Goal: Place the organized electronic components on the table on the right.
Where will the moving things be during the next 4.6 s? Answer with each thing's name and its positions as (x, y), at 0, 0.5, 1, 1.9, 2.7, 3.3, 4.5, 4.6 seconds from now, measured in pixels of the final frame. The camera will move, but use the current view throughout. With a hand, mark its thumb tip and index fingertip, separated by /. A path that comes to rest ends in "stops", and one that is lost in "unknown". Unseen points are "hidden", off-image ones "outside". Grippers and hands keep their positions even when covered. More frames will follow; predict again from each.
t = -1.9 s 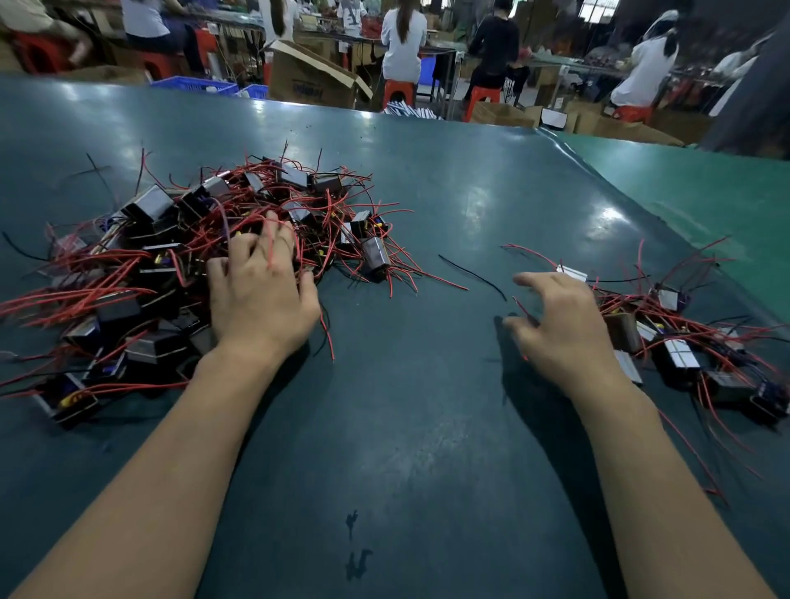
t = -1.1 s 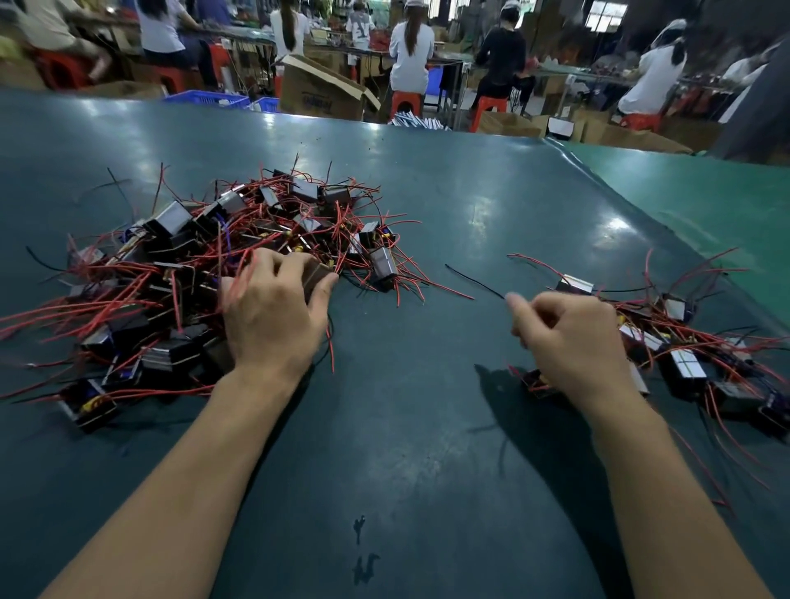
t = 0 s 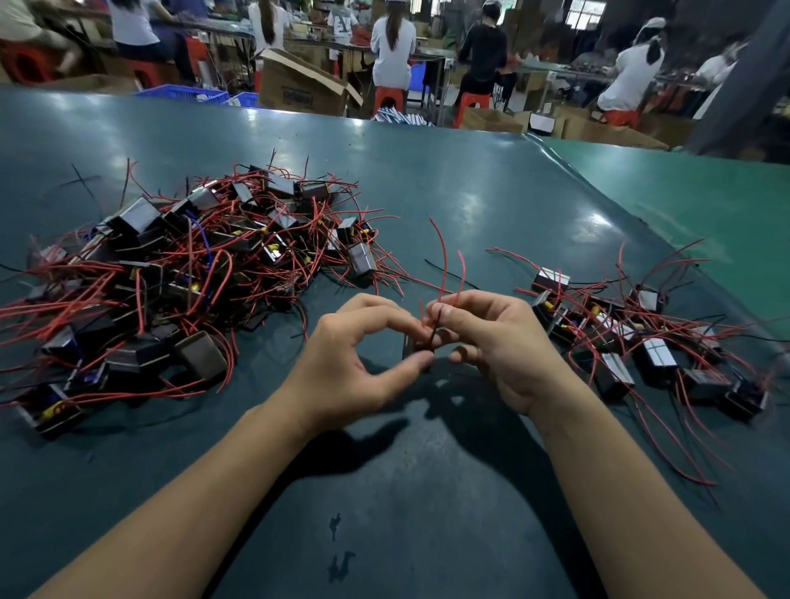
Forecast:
black electronic module with red wires: (417, 345) (414, 353) (393, 324) (365, 305) (338, 314) (338, 314) (414, 345) (413, 343)
left hand: (421, 357)/(423, 336) (429, 362)/(418, 347) (386, 317)/(388, 316) (350, 294)/(345, 295) (301, 299)/(285, 274) (291, 290)/(274, 269) (305, 269)/(327, 292) (310, 284)/(333, 283)
right hand: (433, 312)/(431, 312) (456, 293)/(451, 313) (521, 241)/(501, 289) (417, 376)/(432, 437) (514, 293)/(513, 337) (392, 333)/(407, 353) (431, 298)/(443, 273) (436, 296)/(452, 274)

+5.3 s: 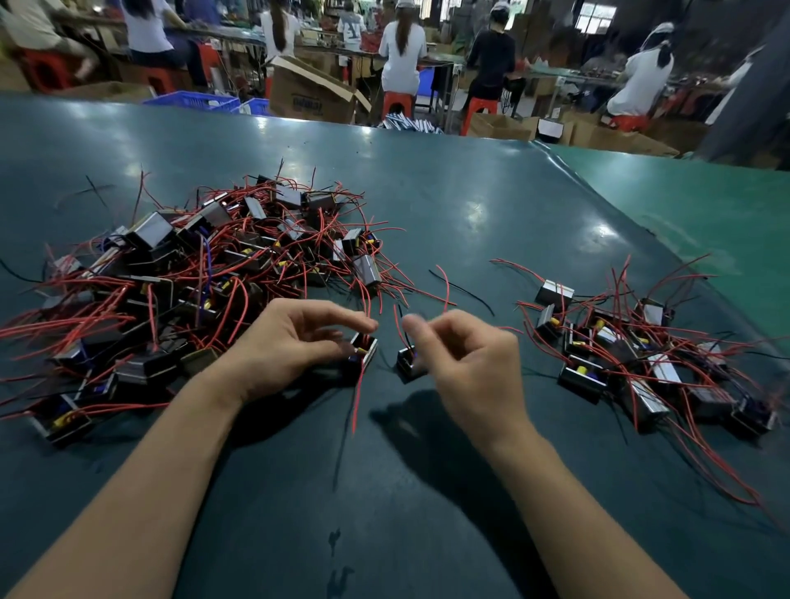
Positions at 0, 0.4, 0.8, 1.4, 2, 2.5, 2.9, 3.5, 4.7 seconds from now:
black electronic module with red wires: (411, 363) (417, 363) (421, 363) (422, 365) (426, 366) (421, 367) (399, 379) (408, 403) (380, 378)
black electronic module with red wires: (360, 352) (376, 372) (367, 368) (352, 364) (343, 376) (348, 340) (349, 340) (345, 340) (354, 341)
left hand: (357, 354)/(372, 328) (377, 383)/(400, 372) (385, 378)/(399, 360) (382, 372)/(387, 368) (385, 413)/(395, 408) (375, 325)/(376, 321) (382, 322)/(388, 320) (374, 321)/(383, 306) (405, 329)/(408, 318)
right hand: (407, 318)/(419, 353) (398, 335)/(400, 333) (417, 327)/(416, 318) (417, 330)/(417, 320) (422, 330)/(422, 323) (428, 326)/(430, 314) (419, 328)/(416, 324) (384, 380)/(389, 367) (417, 322)/(414, 308)

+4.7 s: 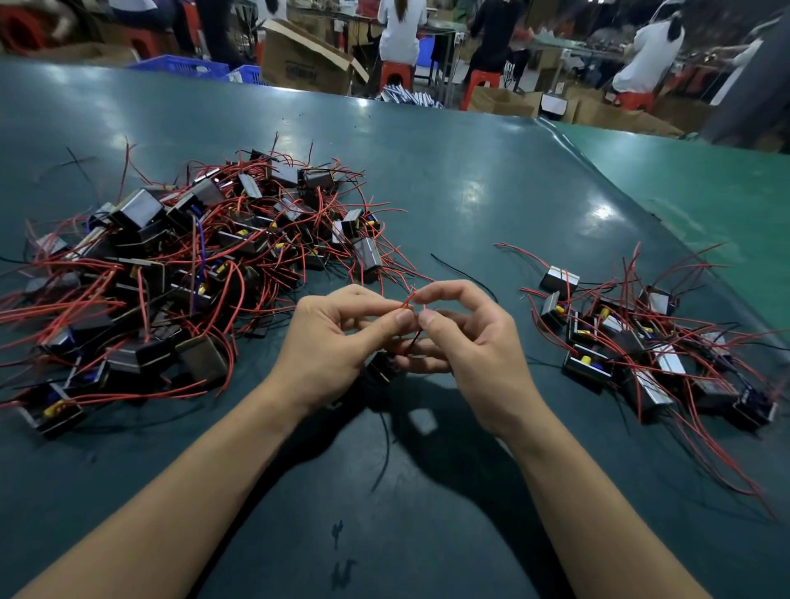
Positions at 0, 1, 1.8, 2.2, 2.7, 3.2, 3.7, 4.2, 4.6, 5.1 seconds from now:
left hand: (408, 318)/(410, 306) (406, 334)/(419, 327) (391, 331)/(397, 341) (402, 331)/(413, 327) (410, 347)/(415, 312) (400, 325)/(399, 323) (399, 317)/(409, 311) (397, 327)/(411, 302) (395, 326)/(406, 321) (394, 319)/(405, 322)
right hand: (419, 310)/(417, 297) (414, 319)/(418, 318) (450, 298)/(453, 310) (415, 330)/(419, 340) (423, 324)/(423, 335) (420, 310)/(420, 319) (424, 303)/(419, 315) (423, 305)/(422, 317) (423, 304)/(421, 314) (416, 314)/(420, 318)

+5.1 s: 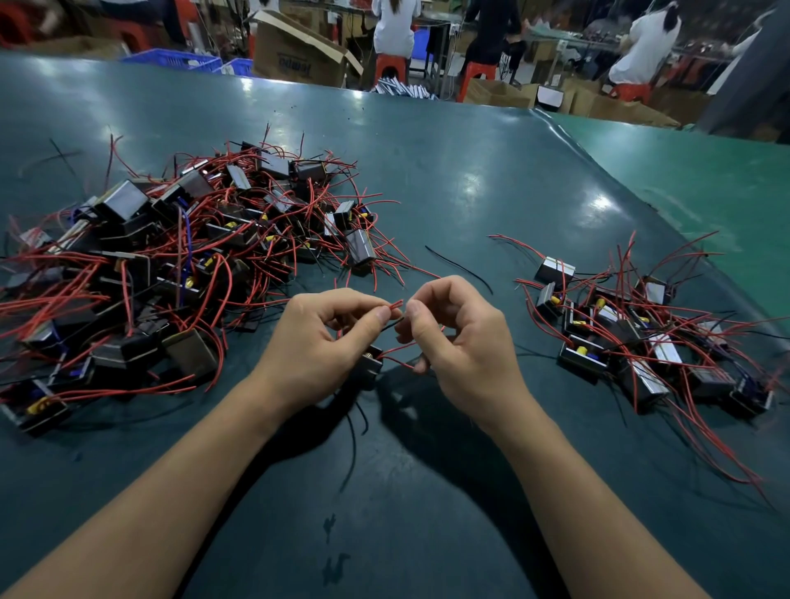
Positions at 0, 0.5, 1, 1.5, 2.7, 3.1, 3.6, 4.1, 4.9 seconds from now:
left hand: (386, 311)/(397, 314) (388, 320)/(399, 320) (383, 322)/(396, 324) (382, 319)/(396, 322) (390, 309)/(405, 312) (384, 311)/(398, 317) (385, 326)/(399, 324) (388, 330)/(397, 333) (384, 325)/(392, 328)
right hand: (408, 304)/(411, 308) (406, 306)/(408, 309) (405, 309)/(398, 316) (406, 308)/(410, 314) (402, 309)/(402, 312) (405, 310)/(409, 313) (401, 319)/(399, 323) (404, 325)/(414, 338) (408, 318)/(411, 319)

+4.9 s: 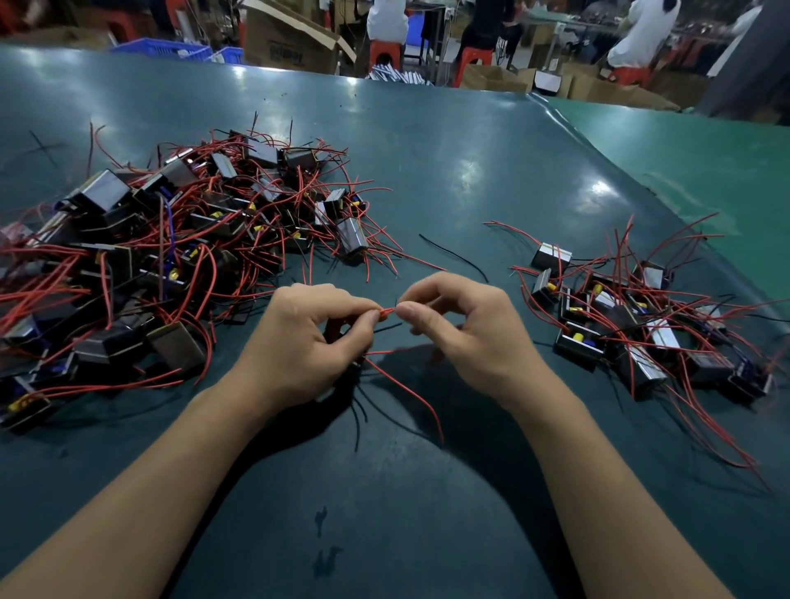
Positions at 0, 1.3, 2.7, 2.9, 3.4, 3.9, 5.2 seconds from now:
left hand: (374, 314)/(383, 317) (380, 321)/(386, 326) (383, 309)/(384, 315) (371, 306)/(378, 310) (367, 296)/(372, 298) (371, 296)/(380, 300) (347, 265)/(358, 255)
right hand: (398, 306)/(402, 307) (393, 308)/(404, 333) (402, 288)/(400, 326) (409, 294)/(399, 280) (389, 301)/(397, 285) (388, 303)/(383, 286) (404, 303)/(406, 311)

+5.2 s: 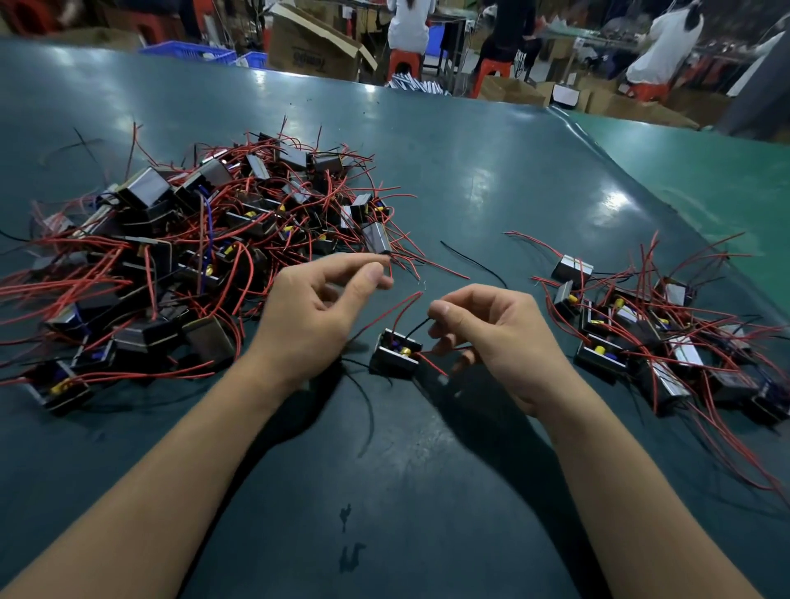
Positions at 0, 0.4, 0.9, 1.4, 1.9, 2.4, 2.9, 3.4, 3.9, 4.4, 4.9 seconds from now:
black electronic module with red wires: (396, 354) (410, 350) (420, 346) (424, 345) (420, 354) (413, 358) (412, 359) (409, 369) (406, 378) (407, 382) (404, 385)
black electronic module with red wires: hidden (347, 344) (374, 340) (399, 336) (397, 342) (389, 340) hidden hidden hidden hidden hidden
left hand: (380, 270)/(390, 260) (404, 332)/(403, 322) (419, 377)/(418, 379) (422, 322)/(424, 314) (428, 326)/(433, 317) (418, 321)/(421, 309) (432, 315)/(435, 306) (423, 323)/(428, 320) (424, 320)/(426, 322) (428, 321)/(424, 325) (420, 325)/(426, 327)
right hand: (432, 310)/(434, 318) (441, 309)/(449, 307) (456, 307)/(456, 307) (445, 312)/(443, 306) (442, 325)/(456, 338) (440, 316)/(439, 313) (440, 313)/(442, 305) (441, 309)/(445, 315) (438, 307)/(444, 315) (440, 304)/(443, 311) (436, 306)/(440, 310)

